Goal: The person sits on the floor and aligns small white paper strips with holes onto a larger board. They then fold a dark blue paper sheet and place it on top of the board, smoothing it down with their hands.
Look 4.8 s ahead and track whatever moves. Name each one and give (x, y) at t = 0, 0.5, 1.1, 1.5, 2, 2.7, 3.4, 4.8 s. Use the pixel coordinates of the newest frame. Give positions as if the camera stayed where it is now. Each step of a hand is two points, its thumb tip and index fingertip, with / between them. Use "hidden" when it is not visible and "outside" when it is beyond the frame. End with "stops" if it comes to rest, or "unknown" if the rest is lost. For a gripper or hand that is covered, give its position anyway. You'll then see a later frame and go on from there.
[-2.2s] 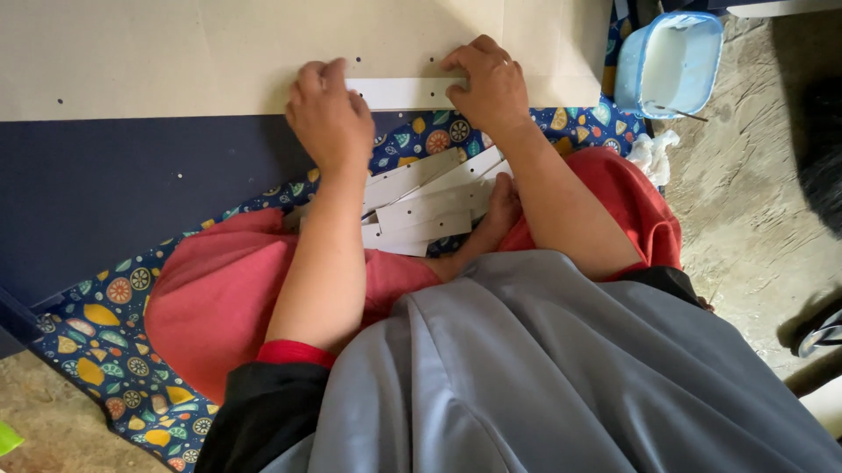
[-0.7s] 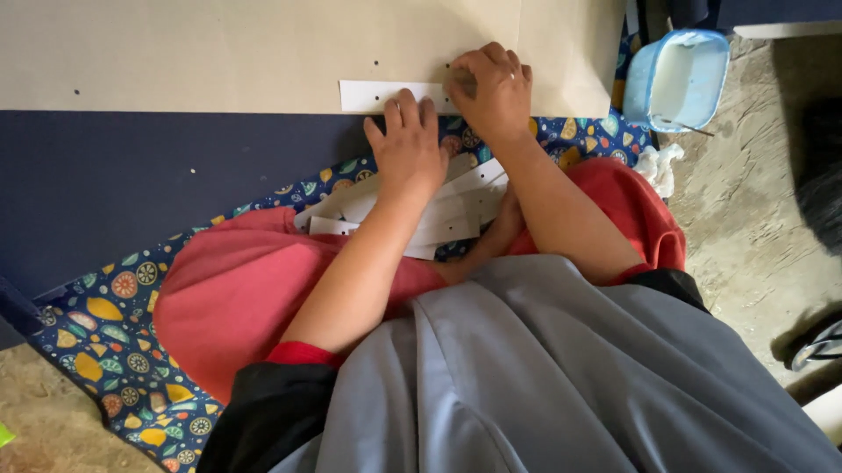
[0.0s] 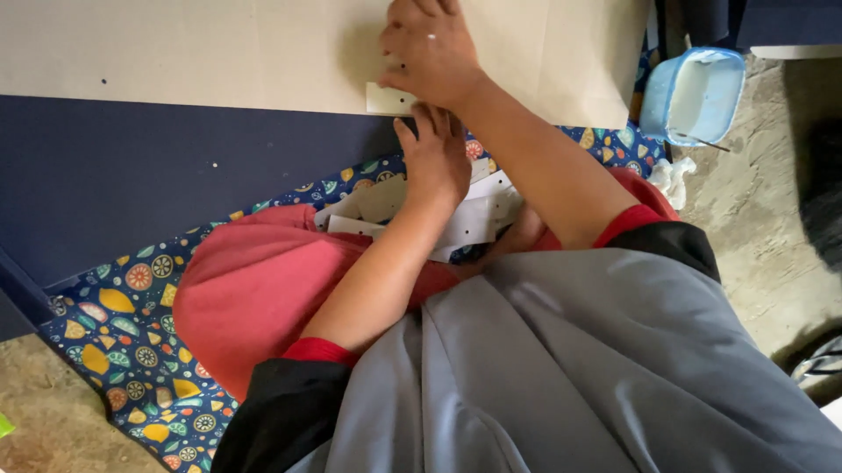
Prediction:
large navy paper sheet with beige back: (322, 53) (322, 53) (322, 53) (322, 53) (322, 53) (322, 53) (259, 36) (256, 84)
white paper strip with holes: (414, 101) (414, 101) (414, 101) (414, 101) (414, 101) (414, 101) (461, 81) (435, 85)
white paper strip with holes: hidden hidden hidden hidden (457, 190) (460, 134) outside (199, 118)
left hand: (453, 145)/(443, 104) (462, 145)/(445, 101) (459, 150)/(448, 103) (448, 209)/(445, 184) (428, 208)/(428, 192) (450, 199)/(437, 180) (348, 128)/(288, 93) (312, 61)/(278, 35)
right hand: (380, 82)/(388, 51) (441, 56)/(458, 54) (488, 101)/(484, 95) (501, 204)/(490, 174) (489, 214)/(487, 179) (435, 188)/(427, 162) (516, 30)/(521, 27) (248, 132)/(232, 82)

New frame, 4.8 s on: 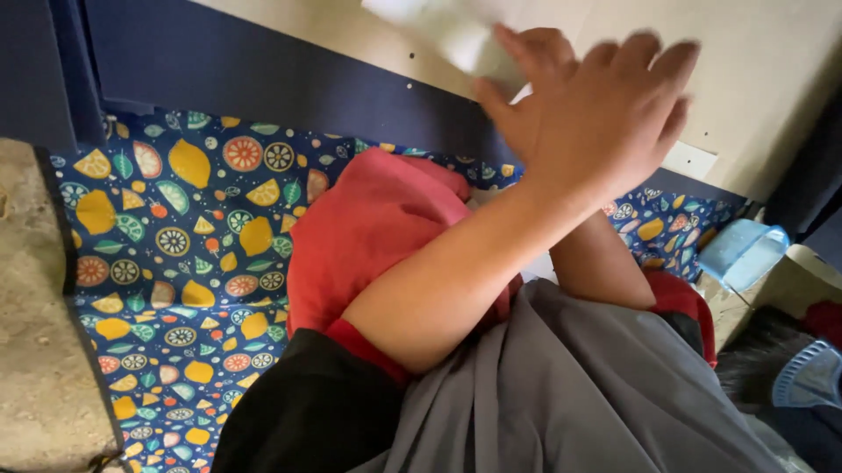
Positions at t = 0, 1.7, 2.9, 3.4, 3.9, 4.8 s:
large navy paper sheet with beige back: (539, 46) hidden (557, 68) (568, 69) (558, 72) (557, 77)
white paper strip with holes: (441, 29) (438, 49) (436, 25) (442, 21) (407, 38) (450, 12)
right hand: (483, 81)/(511, 23) (484, 88)/(485, 44) (447, 60)/(460, 12) (454, 58)/(471, 11) (410, 16)/(402, 5) (452, 40)/(465, 8)

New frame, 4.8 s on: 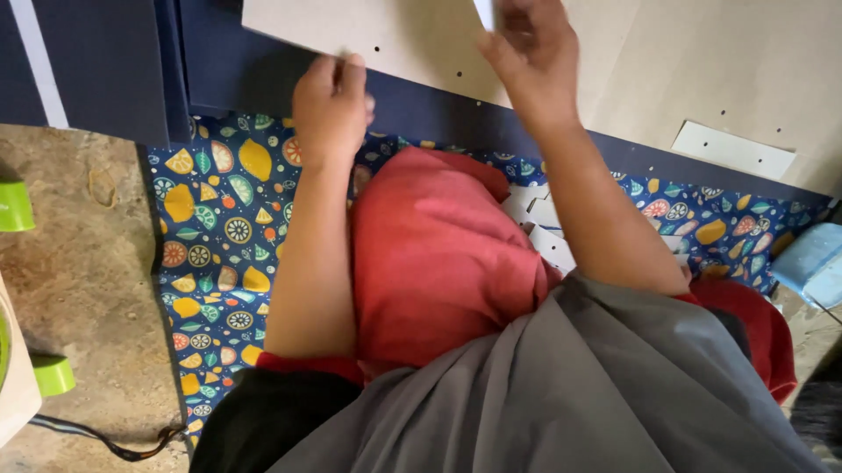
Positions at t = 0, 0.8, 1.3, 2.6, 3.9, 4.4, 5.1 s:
white paper strip with holes: (484, 13) (412, 59) (414, 60) (416, 57) (418, 61) (416, 58) (418, 64)
left hand: (347, 52)/(352, 61) (342, 34)/(339, 26) (357, 39)/(343, 31) (360, 39)/(341, 31) (360, 44)/(342, 33) (360, 41)/(341, 33) (365, 49)/(365, 30)
right hand: (485, 39)/(498, 8) (445, 92)/(461, 54) (469, 79)/(473, 51) (504, 63)/(486, 44) (502, 68)/(485, 45) (502, 64)/(484, 45) (492, 71)/(472, 80)

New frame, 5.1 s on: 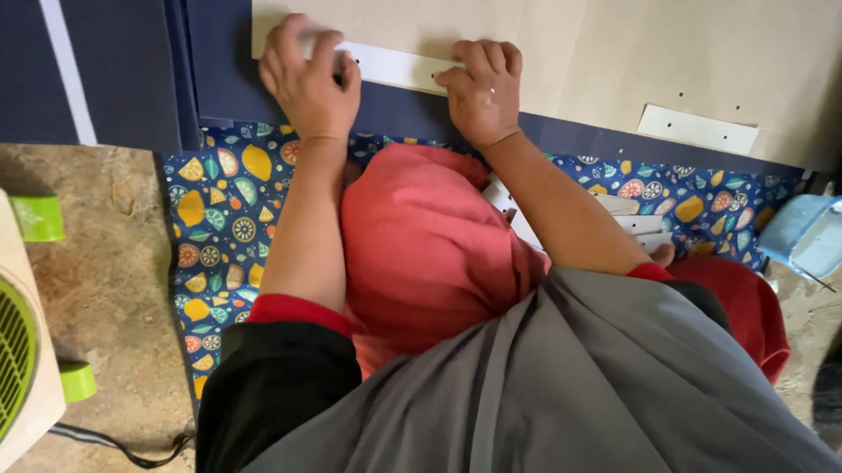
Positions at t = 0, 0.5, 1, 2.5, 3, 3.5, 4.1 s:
large navy paper sheet with beige back: (553, 59) (553, 59) (553, 59) outside outside outside outside
white paper strip with holes: (697, 129) (697, 129) (697, 129) (585, 154) (549, 179) (511, 176) (511, 176)
white paper strip with holes: (388, 68) (401, 67) (415, 61) (371, 75) (350, 84) (310, 68) (310, 68)
left hand: (343, 61)/(341, 44) (386, 68)/(411, 54) (395, 66)/(414, 52) (575, 185)/(590, 114) (594, 177)/(592, 154) (574, 203)/(568, 169) (573, 223)/(590, 168)
right hand: (457, 72)/(440, 81) (444, 99)/(436, 80) (519, 145)/(504, 125) (712, 167)/(719, 167) (662, 192)/(683, 160) (588, 188)/(578, 165) (613, 157)/(643, 126)

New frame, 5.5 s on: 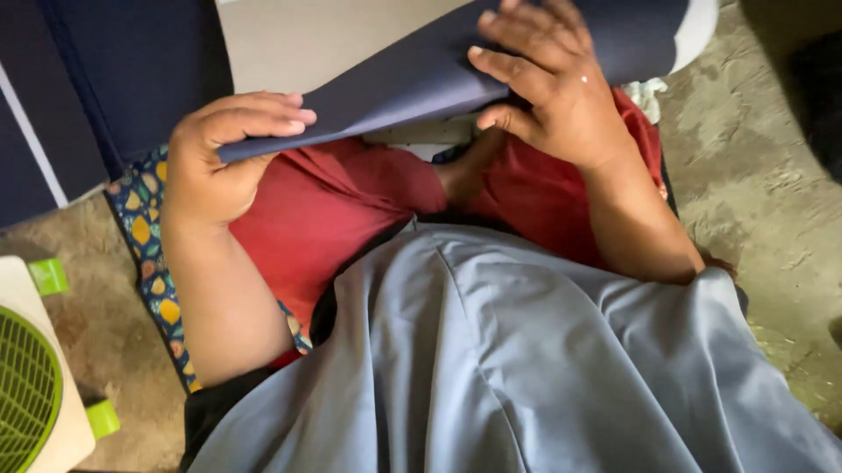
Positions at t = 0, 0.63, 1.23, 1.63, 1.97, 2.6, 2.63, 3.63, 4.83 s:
large navy paper sheet with beige back: (408, 66) (388, 85) (411, 71) (417, 64) (404, 72) (398, 76) (401, 75) (411, 70) (381, 70)
white paper strip with holes: hidden hidden hidden hidden hidden (248, 120) (248, 120) (226, 115) (206, 114)
white paper strip with holes: hidden (217, 47) (213, 35) (214, 34) (214, 38) (223, 36) (222, 34) outside outside
left hand: (294, 137)/(296, 130) (285, 149)/(256, 124) (395, 107)/(364, 76) (414, 108)/(413, 123) (404, 124)/(402, 134) (250, 140)/(268, 169) (240, 142)/(261, 167) (379, 118)/(379, 131) (393, 116)/(387, 132)
right hand: (476, 127)/(471, 53) (458, 119)/(460, 85) (441, 116)/(440, 103) (431, 125)/(430, 108) (428, 128)/(428, 118) (437, 118)/(438, 110) (439, 118)/(439, 107) (460, 122)/(460, 84) (490, 92)/(502, 65)

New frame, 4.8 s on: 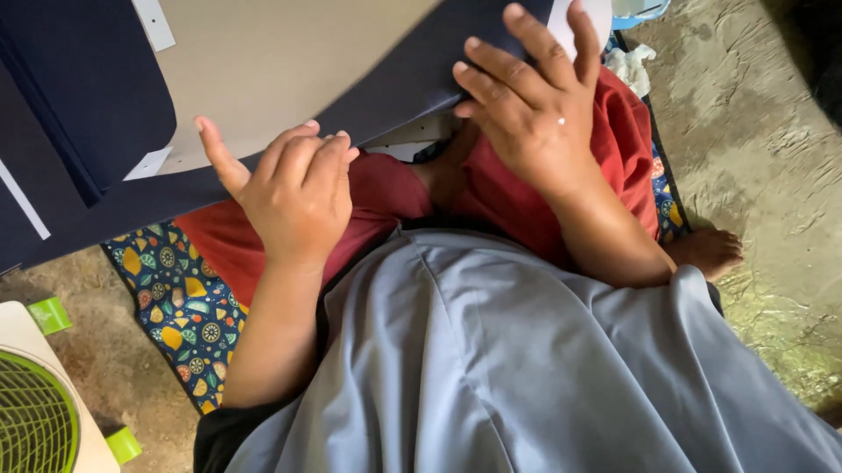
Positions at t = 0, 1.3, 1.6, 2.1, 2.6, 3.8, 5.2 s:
large navy paper sheet with beige back: (329, 92) (337, 85) (337, 87) (338, 82) (339, 79) (333, 71) (342, 54)
white paper strip with holes: (149, 164) (155, 153) (156, 152) (156, 143) (165, 135) (164, 124) hidden
white paper strip with holes: (154, 22) (157, 11) (159, 11) (159, 2) outside outside outside
left hand: (348, 138)/(347, 152) (340, 139)/(342, 152) (340, 138)/(342, 151) (331, 133)/(331, 144) (342, 131)/(343, 143) (329, 121)/(332, 136) (319, 133)/(325, 147)
right hand: (447, 102)/(456, 71) (490, 89)/(497, 51) (493, 76)/(503, 77) (513, 63)/(518, 56) (483, 80)/(491, 67) (531, 45)/(539, 39) (380, 97)/(386, 93)

